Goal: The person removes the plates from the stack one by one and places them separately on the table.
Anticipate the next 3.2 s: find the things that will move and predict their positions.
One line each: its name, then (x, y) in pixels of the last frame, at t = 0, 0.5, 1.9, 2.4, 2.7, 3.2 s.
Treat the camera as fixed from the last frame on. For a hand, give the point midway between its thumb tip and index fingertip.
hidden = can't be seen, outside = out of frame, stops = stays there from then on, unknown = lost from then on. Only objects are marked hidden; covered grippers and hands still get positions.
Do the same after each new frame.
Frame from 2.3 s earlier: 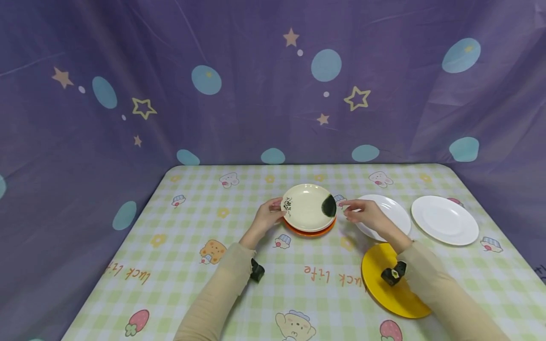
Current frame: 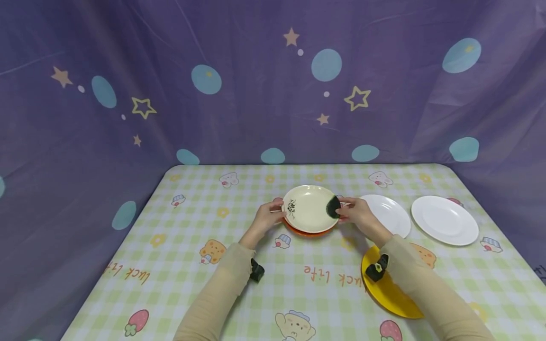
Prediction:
cream plate with dark green patch: (311, 208) (314, 209) (335, 217) (349, 224) (362, 228) (373, 234)
right hand: (332, 206) (335, 206) (356, 211) (370, 218) (381, 223) (395, 229)

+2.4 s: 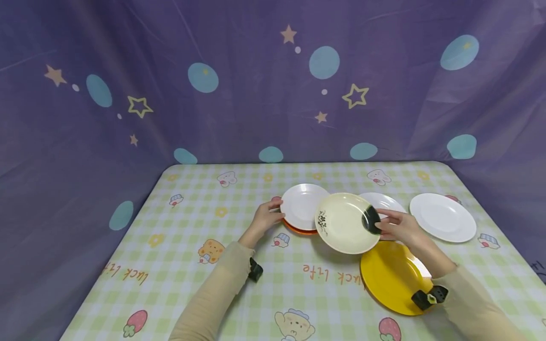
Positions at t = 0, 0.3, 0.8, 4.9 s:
cream plate with dark green patch: (348, 223) (360, 226) (372, 232) hidden
right hand: (369, 216) (380, 220) (393, 227) unknown

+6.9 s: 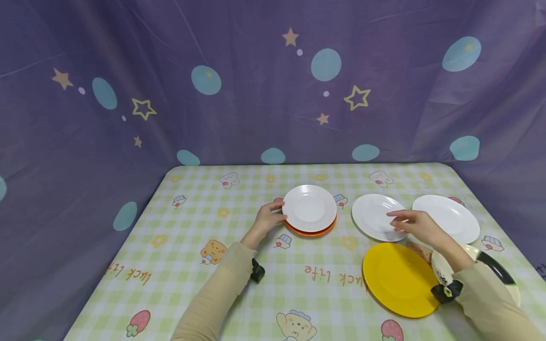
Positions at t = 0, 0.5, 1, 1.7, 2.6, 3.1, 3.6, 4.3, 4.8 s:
right hand: (385, 219) (352, 210) (338, 206) (331, 207) (329, 207) (327, 206) stops

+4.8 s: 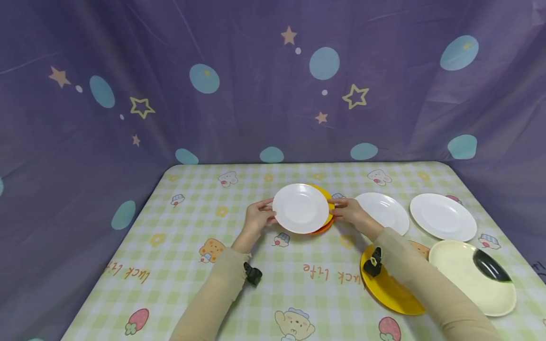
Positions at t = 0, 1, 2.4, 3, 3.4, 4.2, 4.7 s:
small white plate: (300, 208) (275, 203) (251, 206) (250, 210) stops
left hand: (269, 207) (244, 205) (219, 210) stops

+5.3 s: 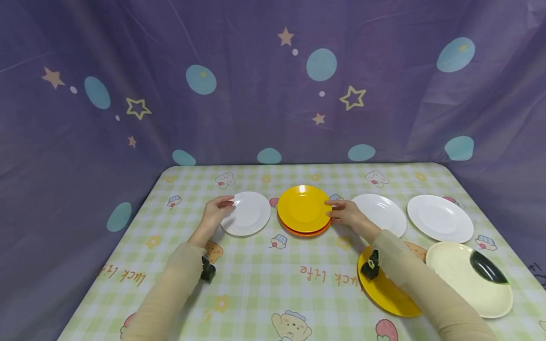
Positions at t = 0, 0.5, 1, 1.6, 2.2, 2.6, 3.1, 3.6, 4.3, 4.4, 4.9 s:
left hand: (227, 202) (247, 201) (264, 202) (271, 205) (273, 206) (274, 205) (275, 206) (274, 206) (271, 208) (271, 208) (265, 208)

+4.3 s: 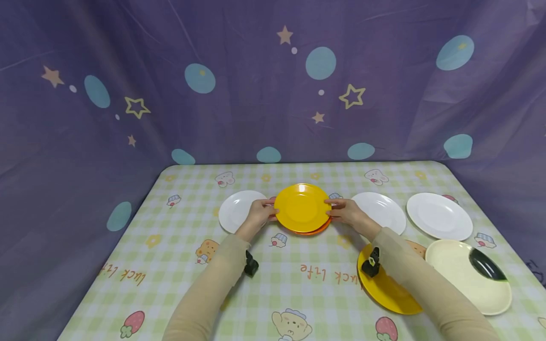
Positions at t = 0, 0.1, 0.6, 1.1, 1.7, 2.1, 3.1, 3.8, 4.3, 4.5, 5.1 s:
small yellow plate: (301, 208) (300, 208) (294, 209) (288, 208) (279, 208) (272, 207) (247, 207) (228, 206) (214, 208) (208, 208) (195, 211)
left hand: (271, 206) (270, 207) (265, 207) (258, 207) (250, 207) (241, 208) (216, 209) (197, 212) (184, 215) (178, 217) (164, 221)

